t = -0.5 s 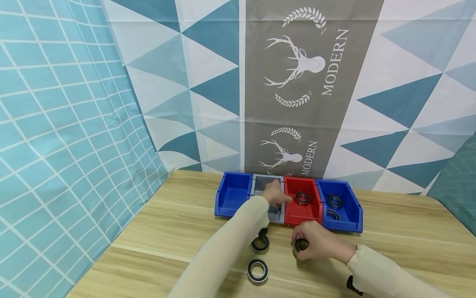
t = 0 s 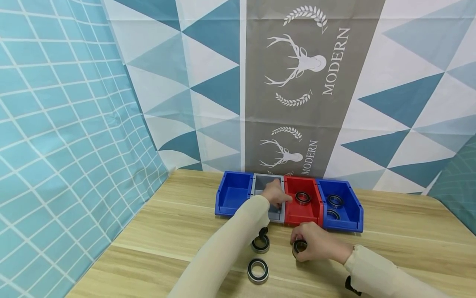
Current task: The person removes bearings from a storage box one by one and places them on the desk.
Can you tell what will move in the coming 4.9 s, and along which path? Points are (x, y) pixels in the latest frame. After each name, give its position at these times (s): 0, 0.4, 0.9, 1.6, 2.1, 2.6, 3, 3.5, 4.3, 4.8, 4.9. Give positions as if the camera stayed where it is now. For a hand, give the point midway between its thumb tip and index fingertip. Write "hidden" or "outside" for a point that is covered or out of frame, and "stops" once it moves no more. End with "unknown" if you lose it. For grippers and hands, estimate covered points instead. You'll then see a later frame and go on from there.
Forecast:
right hand: (291, 253) (291, 254) (291, 253) (290, 254) (290, 256) (295, 245) (295, 230) (294, 215) (290, 208) (291, 204) (291, 203)

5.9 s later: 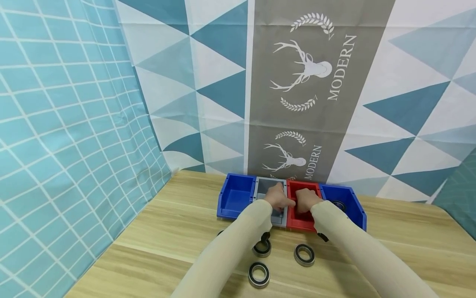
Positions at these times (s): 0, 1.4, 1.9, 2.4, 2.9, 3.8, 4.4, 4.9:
black and silver ball bearing: hidden (300, 202) (300, 202) (301, 203) (304, 204) (309, 212) (311, 219) (311, 225)
right hand: (296, 209) (294, 209) (293, 209) (293, 209) (298, 209) (300, 218) (302, 225) (302, 232)

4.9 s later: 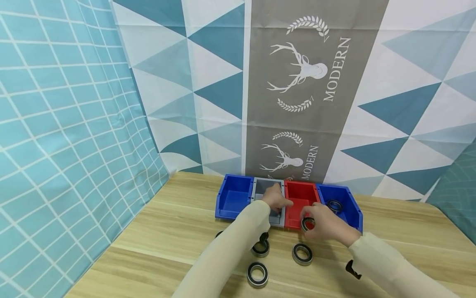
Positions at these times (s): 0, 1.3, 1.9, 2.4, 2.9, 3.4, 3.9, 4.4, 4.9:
black and silver ball bearing: (309, 224) (307, 235) (307, 240) (306, 243) (306, 247) (305, 251) (304, 254) (304, 257) (304, 261)
right hand: (300, 231) (298, 242) (298, 248) (298, 251) (297, 253) (296, 261) (294, 265) (294, 267) (295, 271)

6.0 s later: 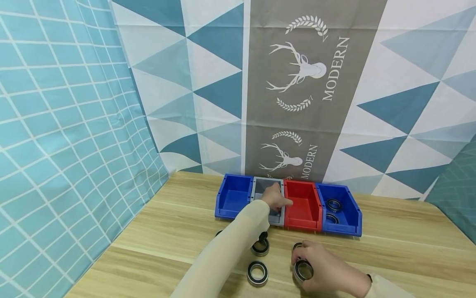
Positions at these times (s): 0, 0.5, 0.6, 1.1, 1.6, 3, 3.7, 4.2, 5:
black and silver ball bearing: (303, 272) (305, 277) (306, 277) stops
left hand: (284, 200) (284, 200) (284, 200) (284, 200) (284, 199) (284, 200) (286, 197) (298, 190) (316, 194)
right hand: (295, 281) (296, 288) (296, 289) (295, 290) (295, 292) (299, 287) (322, 240) (331, 218) (329, 208)

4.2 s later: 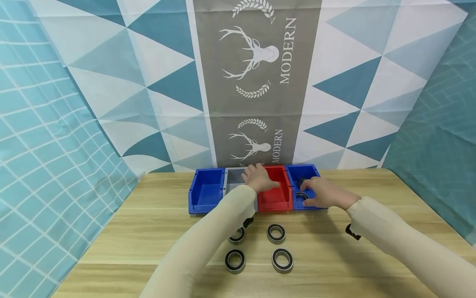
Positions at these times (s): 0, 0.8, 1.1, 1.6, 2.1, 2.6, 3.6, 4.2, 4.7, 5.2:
left hand: (266, 177) (284, 179) stops
right hand: (299, 200) (297, 190) (296, 191) (294, 192) (295, 195) (296, 195) (297, 198) (294, 194) stops

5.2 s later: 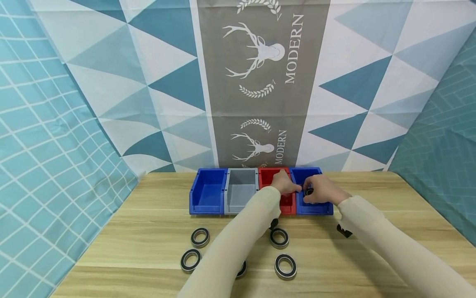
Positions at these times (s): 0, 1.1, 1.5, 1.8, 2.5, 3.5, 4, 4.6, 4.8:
black and silver ball bearing: (309, 192) (311, 197) (312, 200) (313, 202) (315, 207) (315, 215) (315, 219) (315, 224) (316, 226)
right hand: (302, 197) (303, 203) (303, 207) (304, 208) (307, 213) (305, 223) (306, 226) (305, 231) (306, 233)

